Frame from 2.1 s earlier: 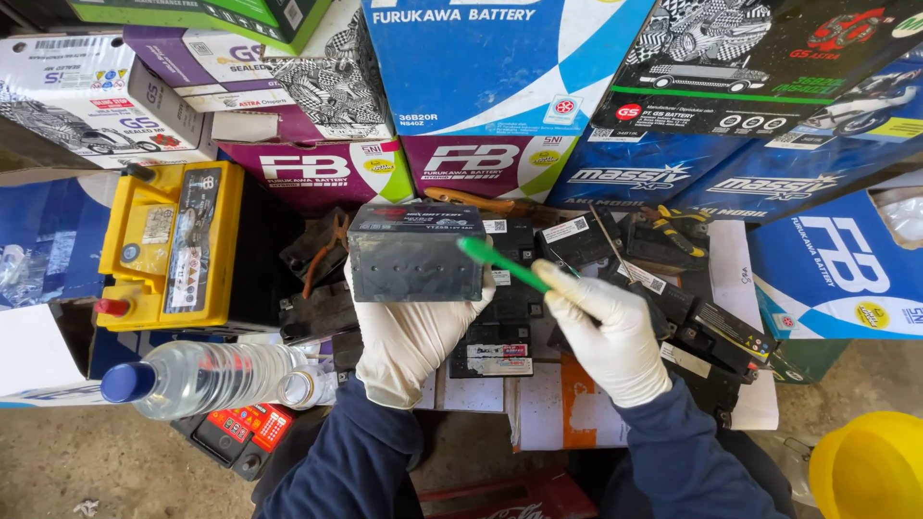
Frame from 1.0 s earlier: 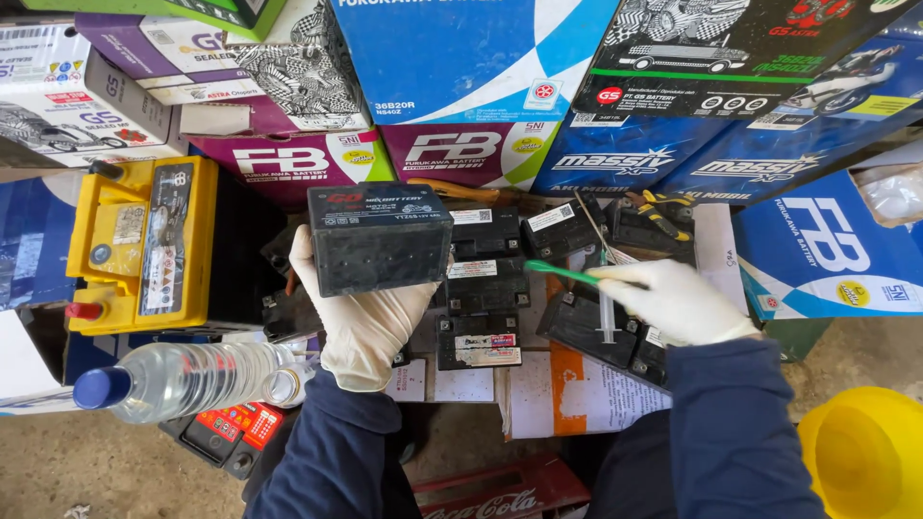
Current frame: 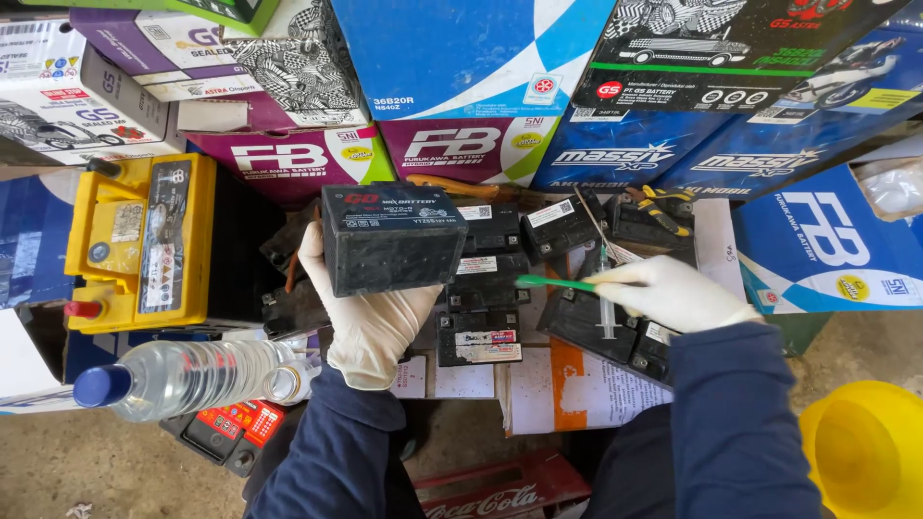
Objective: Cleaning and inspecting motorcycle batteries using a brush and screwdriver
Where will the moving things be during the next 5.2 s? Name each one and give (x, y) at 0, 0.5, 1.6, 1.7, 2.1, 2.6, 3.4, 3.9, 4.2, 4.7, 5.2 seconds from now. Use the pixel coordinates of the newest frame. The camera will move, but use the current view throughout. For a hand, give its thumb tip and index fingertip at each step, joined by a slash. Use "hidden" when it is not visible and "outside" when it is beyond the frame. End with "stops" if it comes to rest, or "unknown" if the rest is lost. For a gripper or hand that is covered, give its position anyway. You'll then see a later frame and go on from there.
small black GO motorcycle battery: (392, 238) (396, 239) (415, 241) (415, 238) (427, 244) (450, 256) (439, 251) (488, 246) (501, 262) (494, 269) (493, 270)
green toothbrush: (577, 285) (576, 292) (551, 265) (543, 276) (520, 250) (507, 291) (628, 179) (591, 200) (597, 196) (536, 281) (558, 271)
flat black battery cover: hidden hidden hidden hidden hidden hidden hidden (482, 248) (496, 265) (487, 272) (487, 273)
left hand: (312, 223)/(391, 188) (318, 226)/(390, 192) (336, 225)/(413, 192) (338, 217)/(398, 195) (354, 217)/(411, 195) (354, 232)/(446, 172) (397, 220)/(398, 177) (526, 290)/(454, 181) (533, 312)/(494, 204) (514, 326)/(457, 191) (512, 332)/(450, 192)
right hand: (599, 290)/(586, 286) (597, 295)/(584, 294) (574, 278)/(555, 259) (560, 287)/(551, 275) (556, 282)/(542, 255) (538, 303)/(520, 279) (644, 216)/(634, 202) (618, 229)/(599, 216) (625, 227)/(614, 210) (565, 296)/(545, 276) (587, 280)/(571, 259)

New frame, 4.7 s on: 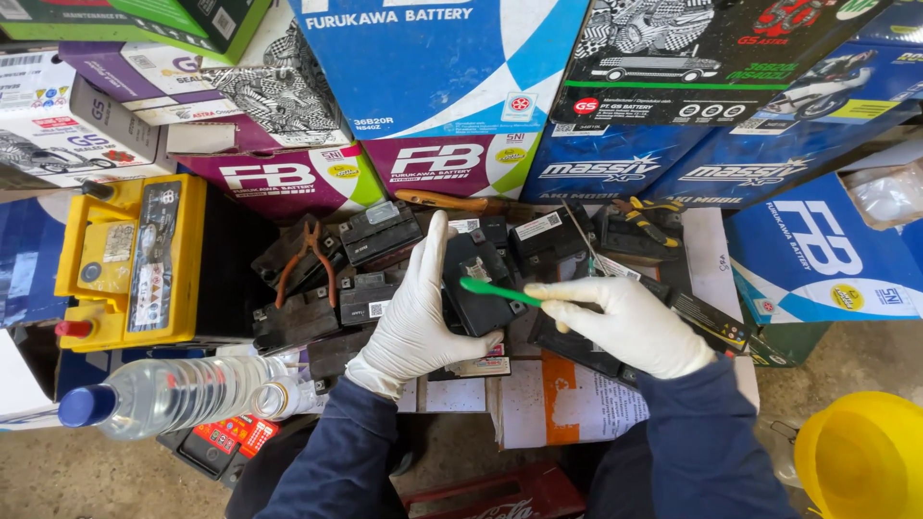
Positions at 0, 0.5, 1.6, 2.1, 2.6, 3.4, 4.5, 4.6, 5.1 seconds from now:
green toothbrush: (522, 297) (547, 286) (534, 262) (529, 264) (517, 265) (519, 313) (365, 269) (367, 283) (371, 283)
left hand: (500, 344)/(439, 208) (497, 350)/(433, 210) (497, 346)/(436, 207) (498, 350)/(438, 206) (497, 351)/(435, 207) (500, 354)/(431, 203) (369, 254)/(361, 245) (373, 271)/(360, 255) (378, 272)/(339, 223)
right hand: (550, 312)/(530, 292) (574, 296)/(558, 274) (553, 274)/(541, 257) (547, 281)/(536, 260) (531, 278)/(519, 252) (537, 322)/(519, 311) (580, 252)/(581, 203) (604, 243)/(606, 200) (598, 269)/(602, 256)

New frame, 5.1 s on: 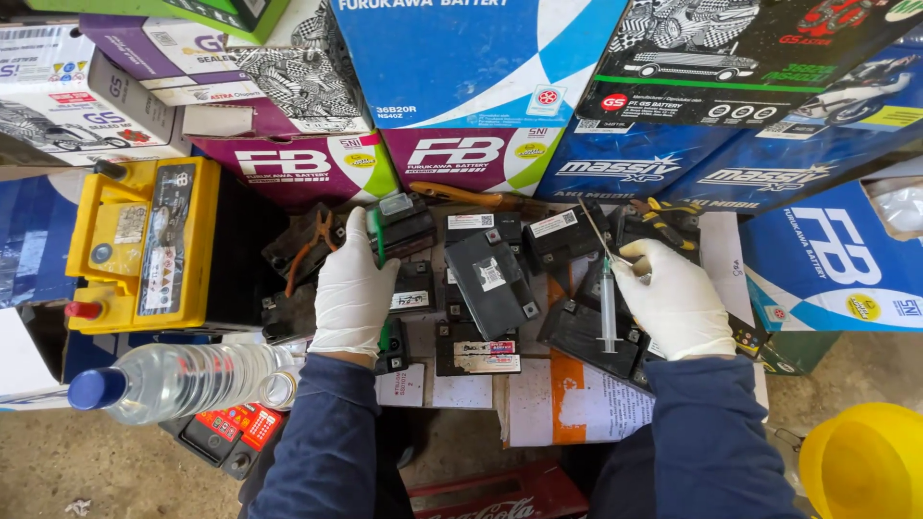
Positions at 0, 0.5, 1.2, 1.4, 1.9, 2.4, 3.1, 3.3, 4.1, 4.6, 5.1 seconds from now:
green toothbrush: (381, 274) (395, 286) (392, 256) stops
black and orange screwdriver: (610, 257) (631, 270) (677, 230) (691, 225) (698, 195) (768, 185) (735, 153) (727, 168) (693, 178) (662, 171) (671, 172)
flat black battery cover: (483, 287) (483, 287) (483, 287) (483, 287) (500, 293) (492, 284) (499, 282) (499, 282) (498, 274) stops
left hand: (390, 263)/(352, 212) (405, 256)/(362, 209) (456, 312)/(517, 223) (442, 294)/(524, 243) (499, 330)/(508, 249) (499, 320)/(486, 244) (508, 318)/(484, 245) (507, 317)/(485, 242) (527, 303)/(501, 239) stops
right hand: (613, 268)/(617, 254) (627, 307)/(639, 279) (679, 267)/(686, 244) (678, 255)/(690, 222) (729, 211)/(722, 192) (721, 216)/(729, 191) (728, 244)/(749, 234) (722, 251)/(751, 236) (670, 273)/(677, 281) (680, 270)/(628, 293) (701, 252)/(648, 277)

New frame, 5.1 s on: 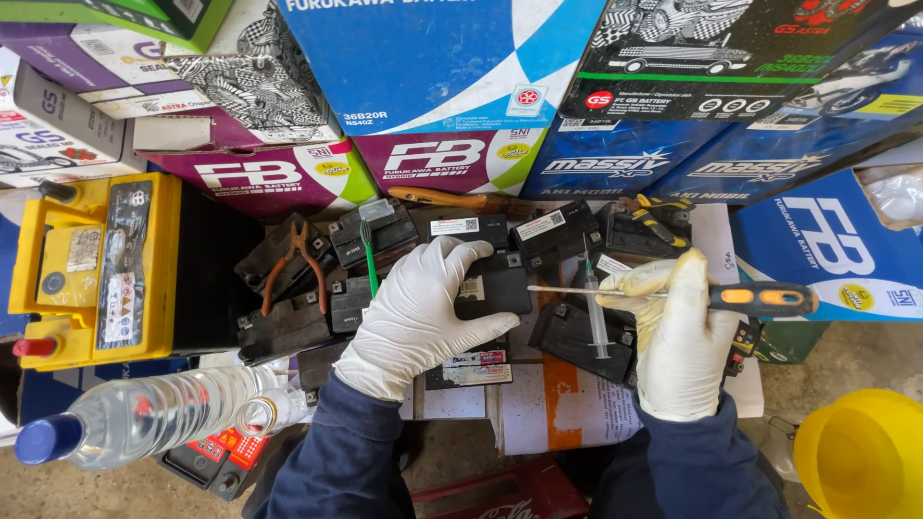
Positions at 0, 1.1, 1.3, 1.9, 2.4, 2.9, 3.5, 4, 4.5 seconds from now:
black and orange screwdriver: (672, 296) (685, 289) (695, 291) (673, 317) (650, 349) (672, 309) (671, 293) (670, 293) (665, 325)
left hand: (513, 321)/(489, 251) (504, 327)/(491, 251) (502, 325)/(488, 250) (502, 330)/(490, 248) (502, 327)/(489, 251) (501, 328)/(490, 252) (500, 328)/(490, 246) (488, 333)/(480, 221) (493, 326)/(491, 253)
right hand: (693, 262)/(639, 288) (713, 253)/(650, 286) (718, 257)/(658, 286) (671, 275)/(628, 310) (639, 304)/(606, 331) (664, 272)/(625, 302) (669, 258)/(627, 288) (668, 257)/(607, 288) (641, 294)/(598, 320)

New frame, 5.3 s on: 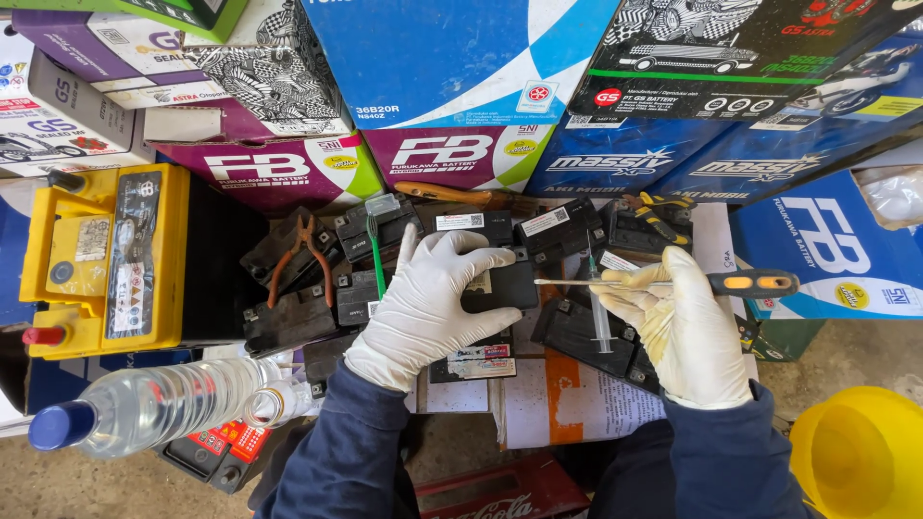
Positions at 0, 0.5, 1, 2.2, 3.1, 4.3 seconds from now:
black and orange screwdriver: (669, 284) (678, 294) (676, 288) (645, 347) (654, 286) (654, 289)
right hand: (678, 252)/(637, 286) (672, 258)/(625, 295) (674, 256)/(625, 296) (624, 309)/(587, 326) (664, 255)/(624, 282) (660, 255)/(617, 284)

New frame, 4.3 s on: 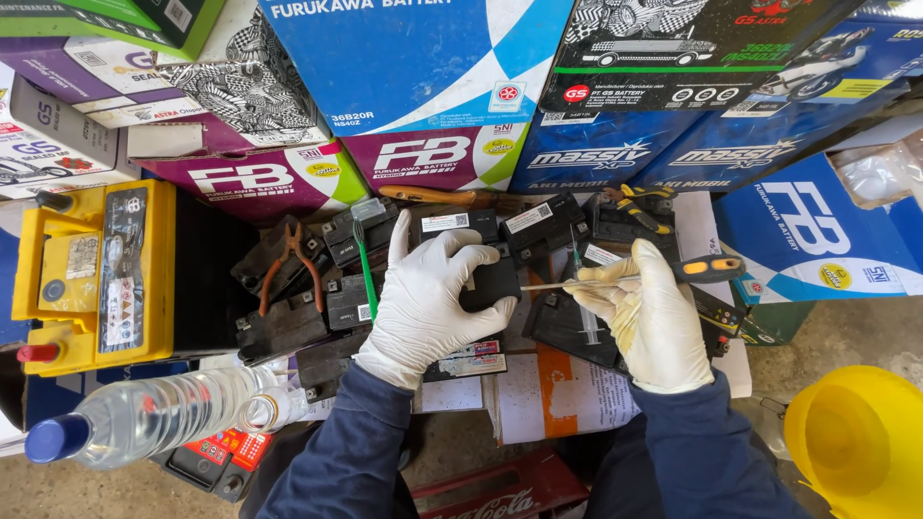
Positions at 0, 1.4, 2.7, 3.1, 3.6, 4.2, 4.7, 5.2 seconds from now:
black and orange screwdriver: (637, 277) (616, 261) (577, 220) (566, 219) (575, 215) (550, 205) (541, 221) (539, 247)
flat black battery cover: (482, 283) (371, 204) (384, 222) (362, 227) (383, 240) (360, 215) (346, 220) (343, 223)
left hand: (508, 304)/(495, 260) (372, 203)/(397, 199) (362, 188)/(404, 182) (351, 197)/(370, 193) (377, 211)/(387, 195) (301, 189)/(348, 183) (286, 193)/(332, 189) (284, 193)/(331, 190)
right hand: (642, 243)/(602, 274) (646, 227)/(602, 246) (559, 227)/(559, 210) (552, 228)/(548, 212) (561, 226)/(556, 211) (549, 238)/(529, 228) (532, 251)/(517, 228) (528, 241)/(518, 235)

